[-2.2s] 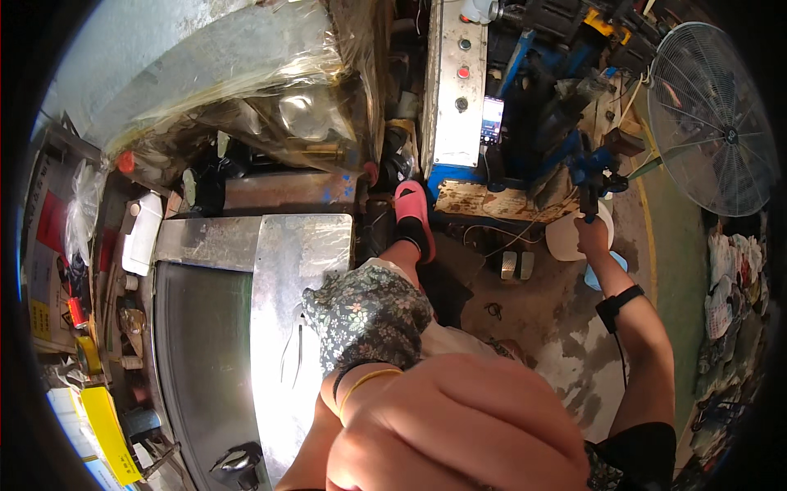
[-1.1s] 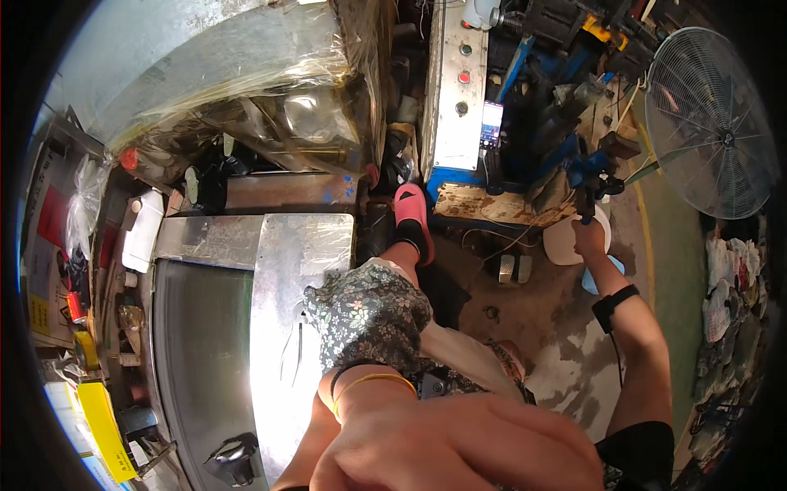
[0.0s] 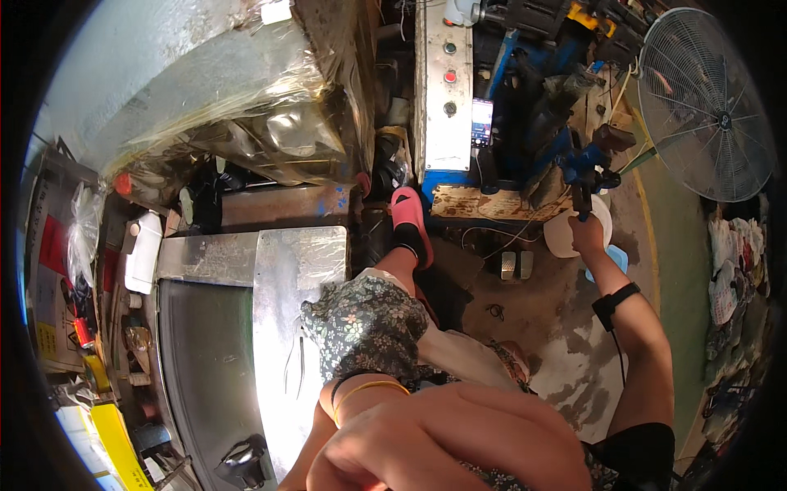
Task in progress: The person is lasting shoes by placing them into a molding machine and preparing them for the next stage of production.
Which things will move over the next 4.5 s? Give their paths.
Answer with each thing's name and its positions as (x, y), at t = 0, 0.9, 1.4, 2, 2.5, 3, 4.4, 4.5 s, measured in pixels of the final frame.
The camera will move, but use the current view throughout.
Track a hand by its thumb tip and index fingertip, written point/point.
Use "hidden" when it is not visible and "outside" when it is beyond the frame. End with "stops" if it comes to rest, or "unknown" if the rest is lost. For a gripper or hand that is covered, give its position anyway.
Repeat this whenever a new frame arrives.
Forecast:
black shoe upper on a last with white insole: (242, 462) (242, 462) (225, 430) (321, 441) (395, 432) (392, 420) (393, 425) (400, 405)
left hand: outside (224, 439)/(217, 445) (230, 426)/(208, 439) (344, 473)/(298, 427) (375, 418)/(329, 377) (391, 397)/(346, 364) (368, 395)/(333, 354) (371, 389)/(339, 352)
right hand: (571, 218)/(575, 221) (572, 194)/(577, 191) (541, 322)/(542, 312) (319, 419)/(295, 341) (373, 421)/(346, 389) (381, 376)/(374, 358) (448, 390)/(423, 377) (421, 364)/(398, 353)

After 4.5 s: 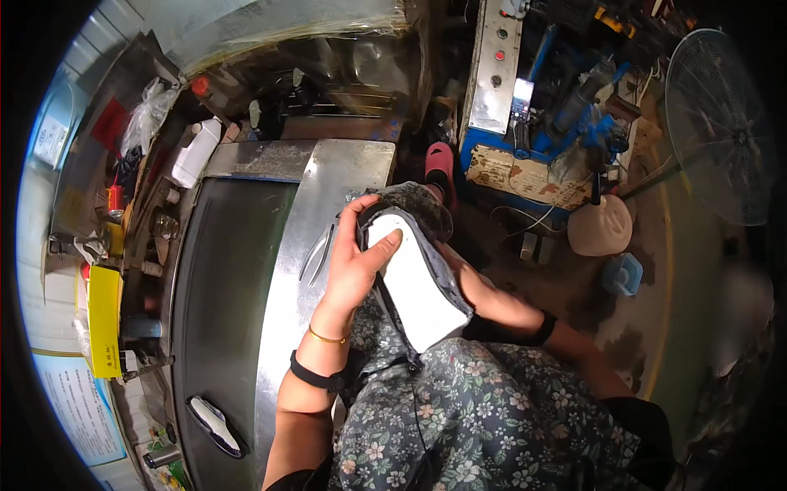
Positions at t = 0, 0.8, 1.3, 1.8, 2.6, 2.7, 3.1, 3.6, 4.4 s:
black shoe upper on a last with white insole: (413, 277) (416, 268) (399, 274) (414, 271) (409, 273) (409, 275) (401, 289) (404, 286) (480, 307)
left hand: (395, 237)/(375, 203) (354, 211)/(373, 186) (374, 275)/(356, 241) (375, 306)/(368, 285) (387, 333)/(360, 297) (368, 321)/(364, 286) (374, 208)/(394, 199) (404, 245)/(391, 200) (459, 304)/(465, 260)
right hand: (440, 245)/(421, 239) (426, 279)/(431, 236) (407, 276)/(425, 229) (420, 275)/(434, 232) (420, 273)/(434, 227) (420, 278)/(432, 232) (443, 239)/(425, 215) (413, 220)/(382, 207) (551, 259)/(516, 241)

